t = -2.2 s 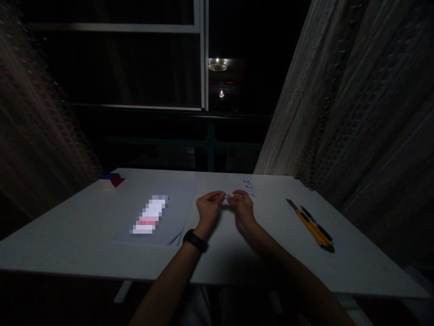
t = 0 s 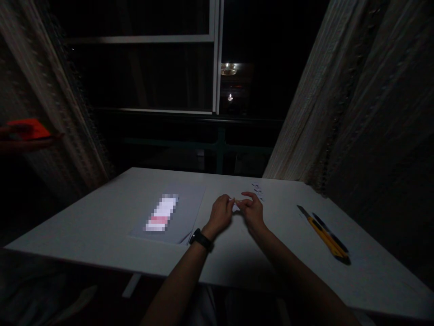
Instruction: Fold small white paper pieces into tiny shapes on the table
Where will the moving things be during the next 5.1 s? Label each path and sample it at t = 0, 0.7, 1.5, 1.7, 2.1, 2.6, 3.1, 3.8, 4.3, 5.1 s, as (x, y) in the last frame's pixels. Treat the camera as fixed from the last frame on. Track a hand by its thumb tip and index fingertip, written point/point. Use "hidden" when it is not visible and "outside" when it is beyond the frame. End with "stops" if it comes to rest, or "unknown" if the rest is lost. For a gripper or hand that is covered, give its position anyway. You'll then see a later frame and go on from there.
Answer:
right hand: (237, 201)/(242, 194) (238, 199)/(237, 197) (239, 199)/(239, 199) (238, 201)/(238, 200) (239, 200)/(239, 200) (238, 200)/(238, 200) (237, 200)/(237, 200) (236, 207)/(235, 205) (235, 209)/(235, 209) (233, 213)/(234, 213)

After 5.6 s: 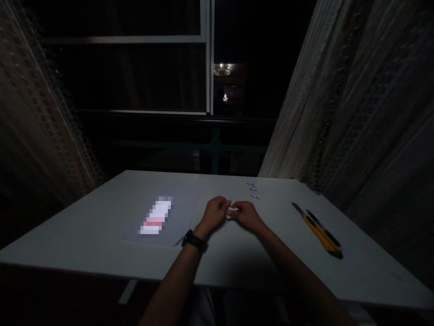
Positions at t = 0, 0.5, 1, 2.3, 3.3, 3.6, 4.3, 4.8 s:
small folded white paper piece: (232, 210) (234, 209) (235, 206) (230, 202) stops
left hand: (231, 202)/(230, 209) (230, 204)/(232, 206) (229, 199)/(233, 199) unknown
right hand: (227, 212)/(229, 211) (229, 209)/(232, 208) (231, 203)/(232, 209) (236, 206)/(227, 199) (230, 200)/(230, 210) (228, 201)/(229, 210) (236, 198)/(233, 206) (234, 200)/(232, 206)

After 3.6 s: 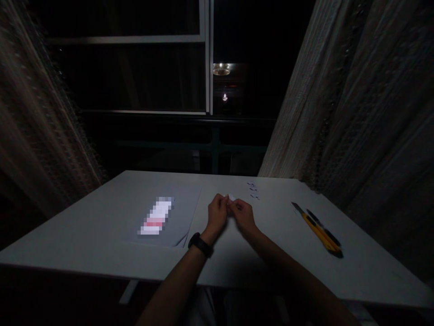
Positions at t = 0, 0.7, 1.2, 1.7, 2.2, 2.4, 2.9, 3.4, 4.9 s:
left hand: (228, 196)/(227, 205) (225, 195)/(229, 205) (227, 197)/(228, 206) (233, 198)/(231, 202) (230, 199)/(229, 205) (233, 201)/(231, 208) (232, 201)/(231, 208) (229, 199)/(229, 205) (235, 231)/(238, 224)
right hand: (228, 201)/(230, 210) (236, 198)/(233, 206) (234, 200)/(232, 206) (235, 199)/(233, 208) (236, 192)/(234, 196) (228, 194)/(230, 203) (227, 194)/(230, 203) (226, 188)/(229, 201) (252, 203)/(251, 208)

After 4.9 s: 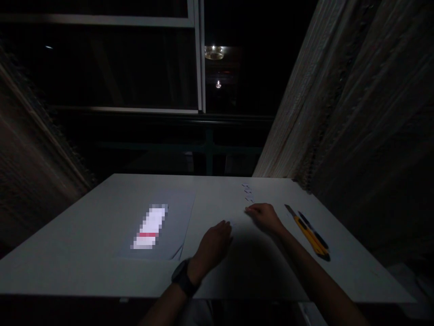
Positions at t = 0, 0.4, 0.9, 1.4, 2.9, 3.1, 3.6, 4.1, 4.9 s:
black pen: (313, 229) (307, 222) (311, 214) (246, 212) (237, 211) (237, 210) (237, 211) (238, 211) (248, 212)
left hand: (230, 238)/(234, 230) (231, 248)/(234, 232) (239, 251)/(237, 233) (240, 251)/(239, 236) stops
right hand: (247, 209)/(246, 213) (311, 221)/(311, 220) (304, 213)/(300, 208) (240, 209)/(240, 207) (229, 214)/(232, 221) (229, 215)/(231, 222) (229, 215)/(232, 222) (230, 214)/(233, 221) (237, 216)/(237, 220)

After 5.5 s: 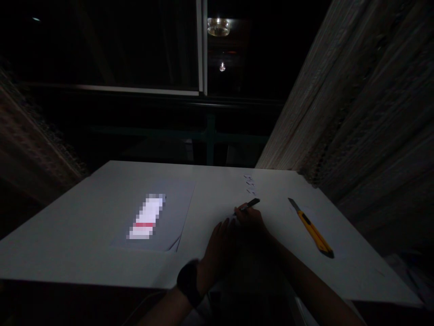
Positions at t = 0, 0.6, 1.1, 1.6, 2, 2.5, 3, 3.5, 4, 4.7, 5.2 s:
small folded white paper piece: (233, 218) (233, 218) (235, 219) (236, 221) (237, 223) (234, 221) (235, 204) (236, 190) (237, 178) stops
black pen: (248, 206) (249, 205) (250, 210) (245, 213) (246, 214) (244, 209) (234, 193) (239, 177) (315, 201) (313, 220) hidden
left hand: (238, 243)/(242, 228) (237, 242)/(242, 227) (235, 243)/(241, 227) (218, 256)/(223, 253) (218, 256)/(222, 247) (221, 256)/(226, 251) (218, 254)/(222, 247) (216, 254)/(222, 246) (218, 255)/(222, 247) (221, 256)/(224, 251) (185, 239)/(182, 231)
right hand: (236, 209)/(237, 213) (236, 209)/(237, 213) (245, 207)/(242, 207) (234, 220)/(239, 218) (235, 224)/(240, 221) (233, 219)/(239, 215) (236, 197)/(232, 192) (244, 178)/(240, 175) (317, 196)/(316, 196) (310, 218)/(315, 222) (302, 211)/(309, 218)

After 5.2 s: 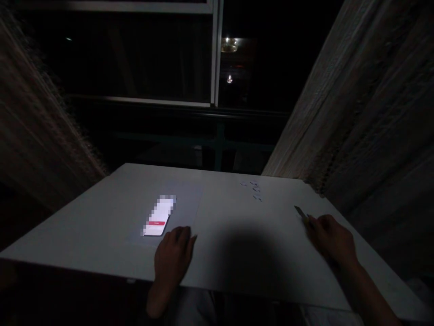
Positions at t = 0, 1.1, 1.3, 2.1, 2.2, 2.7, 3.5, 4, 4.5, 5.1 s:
white paper sheet: (176, 216) (173, 216) (176, 216) (175, 217) (175, 217) (175, 214) (179, 212) (181, 211) (181, 213) (195, 201)
left hand: (194, 239)/(191, 231) (179, 245)/(180, 242) (175, 249)/(181, 238) (177, 253)/(181, 247) (177, 254)/(180, 247) (204, 262)/(205, 242) (183, 248)/(193, 225) (179, 249)/(179, 243) (167, 224)/(153, 215) (164, 223)/(151, 216)
right hand: (309, 218)/(315, 226) (181, 223)/(187, 231) (186, 223)/(190, 229) (186, 221)/(189, 228) (186, 219)/(189, 226) (186, 209)/(189, 217) (189, 208)/(193, 215) (189, 208)/(194, 215) (192, 208)/(196, 214) (214, 191)/(216, 193)

